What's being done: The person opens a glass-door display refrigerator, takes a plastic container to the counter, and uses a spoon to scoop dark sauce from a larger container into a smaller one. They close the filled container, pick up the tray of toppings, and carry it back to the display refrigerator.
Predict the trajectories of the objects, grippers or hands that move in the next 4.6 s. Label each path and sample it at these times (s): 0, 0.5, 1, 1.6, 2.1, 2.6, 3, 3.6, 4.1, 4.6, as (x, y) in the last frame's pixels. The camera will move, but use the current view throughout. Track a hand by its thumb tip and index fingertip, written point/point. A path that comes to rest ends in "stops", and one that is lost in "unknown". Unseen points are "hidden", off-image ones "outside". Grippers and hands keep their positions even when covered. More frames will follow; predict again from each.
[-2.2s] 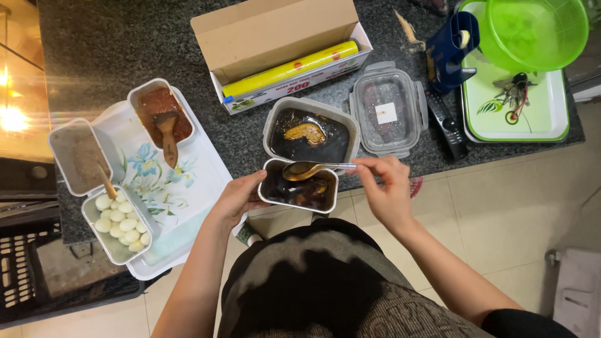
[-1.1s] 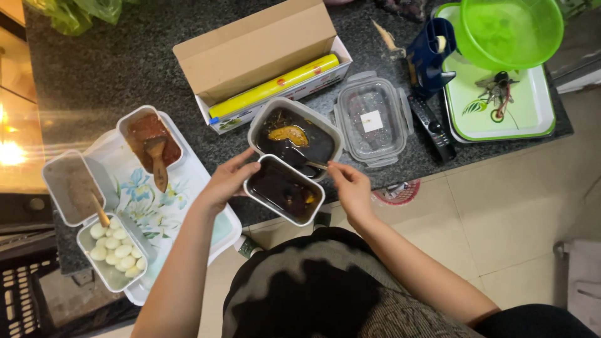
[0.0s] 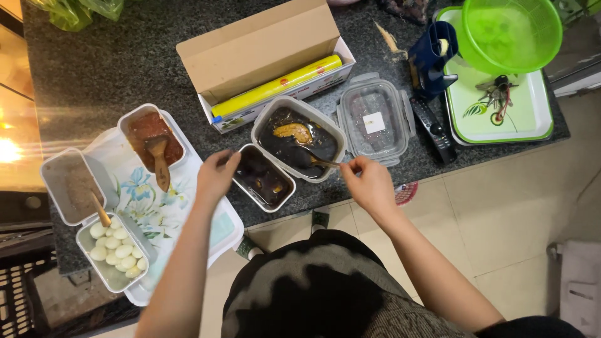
small white tub of dark sauce: (262, 177) (269, 176) (259, 186) (274, 180) stops
metal spoon: (319, 161) (321, 161) (325, 158) (319, 152) (297, 178) (320, 149) (317, 161) (310, 153) (311, 153) (317, 156)
left hand: (239, 159)/(234, 158) (256, 191)/(260, 196) (250, 203)/(251, 210) (265, 197)/(268, 203) (268, 194)/(270, 201) stops
right hand: (342, 165)/(349, 170) (341, 166)/(351, 174) (345, 162)/(351, 164) (351, 165)/(348, 170) (327, 192)/(334, 192) (350, 159)/(355, 164) (341, 163)/(345, 169) (346, 166)/(349, 170) (346, 167)/(350, 170) (338, 161)/(344, 164)

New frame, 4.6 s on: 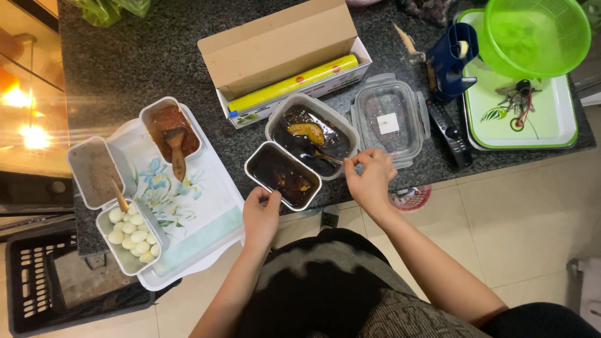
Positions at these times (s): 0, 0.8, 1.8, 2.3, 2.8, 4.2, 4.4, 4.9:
metal spoon: (325, 156) (304, 173) (343, 148) (323, 159) (321, 147) (317, 126) (318, 127) (312, 154)
right hand: (346, 161)/(352, 165) (335, 182)/(342, 182) (360, 143)/(367, 144) (351, 166)/(351, 170) (356, 159)/(356, 166) (341, 134)/(349, 137) (345, 138)/(349, 141) (348, 164)/(351, 165)

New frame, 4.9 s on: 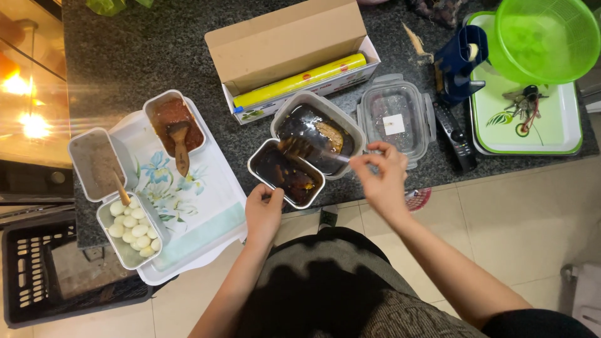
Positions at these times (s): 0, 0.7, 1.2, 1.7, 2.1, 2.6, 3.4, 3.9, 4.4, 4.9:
metal spoon: (317, 152) (327, 133) (320, 146) (319, 143) (310, 158) (322, 142) (312, 158) (325, 141) stops
right hand: (353, 164)/(357, 165) (352, 144)/(358, 148) (338, 152)/(343, 154) (348, 157)/(353, 159) (343, 173)/(346, 171) (342, 150)/(347, 151) (349, 170)/(352, 171) (354, 158)/(358, 159) (344, 155)/(348, 158) (354, 157)/(357, 159)

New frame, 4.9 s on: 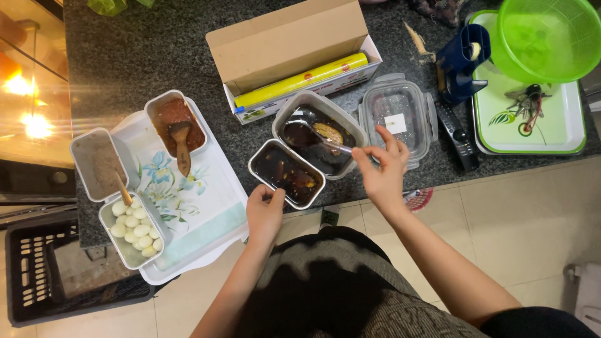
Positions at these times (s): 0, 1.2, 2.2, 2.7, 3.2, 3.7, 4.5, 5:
metal spoon: (321, 142) (322, 146) (324, 135) (319, 147) (321, 139) (306, 160) (324, 148) (321, 137)
right hand: (354, 155)/(357, 156) (346, 152)/(350, 153) (355, 149)/(359, 148) (343, 153)/(347, 153) (354, 154)/(357, 154) (343, 173)/(345, 171) (345, 153)/(350, 155) (355, 152)/(358, 154)

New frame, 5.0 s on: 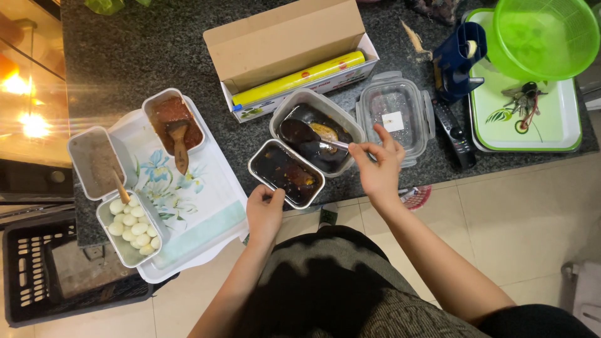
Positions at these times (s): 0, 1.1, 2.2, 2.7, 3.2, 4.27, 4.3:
small white tub of dark sauce: (286, 174) (287, 175) (277, 181) (227, 209) (211, 221) (133, 138) (133, 138)
metal spoon: (317, 138) (325, 148) (288, 182) (141, 153) stops
left hand: (281, 191)/(277, 200) (280, 192)/(278, 201) (271, 199)/(268, 208) (224, 228)/(223, 237) (210, 238)/(211, 242) (183, 264)/(187, 255) (183, 264)/(187, 255)
right hand: (350, 151)/(354, 153) (344, 153)/(348, 153) (312, 198)/(311, 193) (283, 224)/(277, 214) (245, 228)/(239, 225) (198, 181)/(185, 183) (197, 180)/(183, 182)

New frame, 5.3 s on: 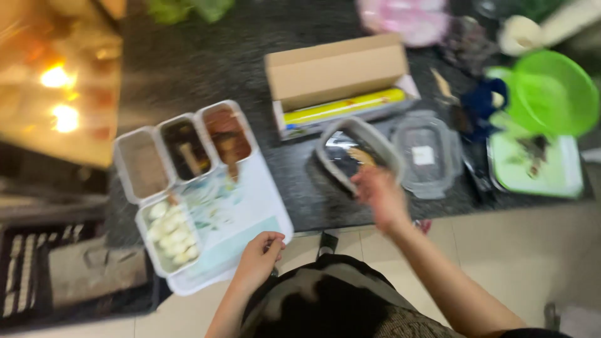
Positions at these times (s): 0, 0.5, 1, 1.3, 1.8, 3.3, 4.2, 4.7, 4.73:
large clear sauce container: (359, 156) (360, 144) (378, 155) (376, 164) (368, 158) (376, 167) outside outside outside
clear snap-lock lid: (424, 155) (411, 147) (431, 124) (377, 149) (361, 157) (367, 164) (251, 308) outside outside
left hand: (280, 239)/(282, 238) (320, 153)/(313, 149) (330, 177)/(333, 179) (313, 184)/(316, 182) (325, 155)/(312, 139) (355, 192)/(347, 167) outside outside outside
right hand: (369, 175)/(361, 174) (433, 176)/(435, 178) (450, 162)/(454, 156) (426, 165)/(426, 158) (404, 191)/(400, 184) (375, 138)/(376, 135) (278, 274)/(277, 261) outside outside

